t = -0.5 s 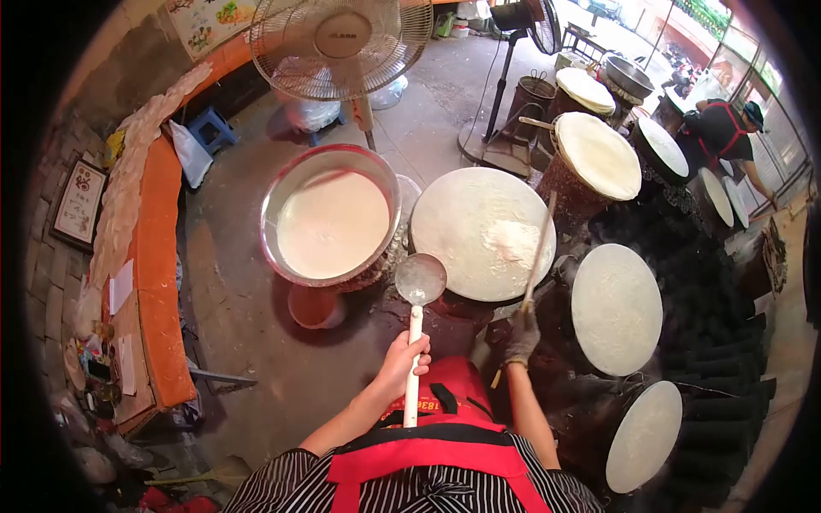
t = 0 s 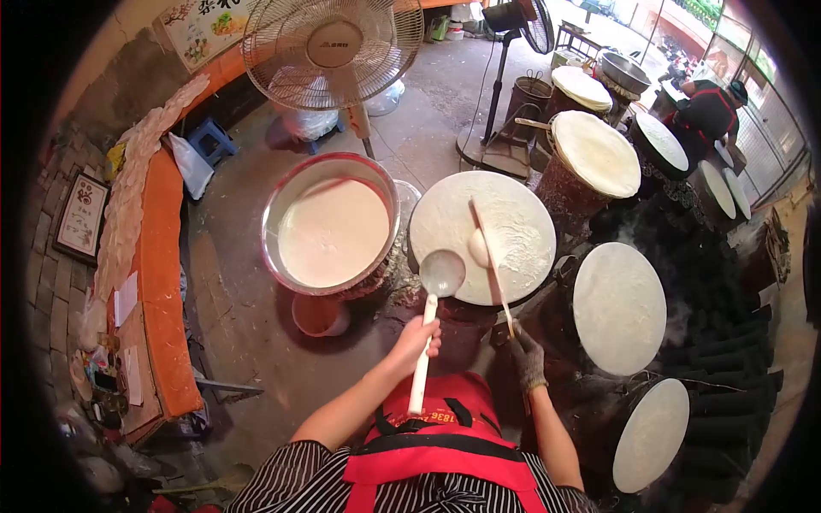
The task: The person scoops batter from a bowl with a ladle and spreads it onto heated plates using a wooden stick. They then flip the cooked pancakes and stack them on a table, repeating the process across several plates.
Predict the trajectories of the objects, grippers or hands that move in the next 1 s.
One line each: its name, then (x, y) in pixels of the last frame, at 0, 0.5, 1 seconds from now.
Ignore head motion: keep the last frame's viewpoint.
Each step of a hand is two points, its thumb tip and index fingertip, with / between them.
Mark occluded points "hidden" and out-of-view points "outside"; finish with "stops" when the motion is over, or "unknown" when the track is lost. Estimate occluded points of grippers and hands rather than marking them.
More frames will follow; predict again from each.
metal ladle with white handle: (430, 310) (461, 282) (371, 303)
wooden spreading stick: (494, 269) (501, 268) (528, 272)
left hand: (439, 322)/(438, 325) (472, 277)/(474, 281) (381, 309)/(375, 313)
right hand: (514, 338)/(520, 324) (511, 338)/(512, 327) (493, 336)/(504, 326)

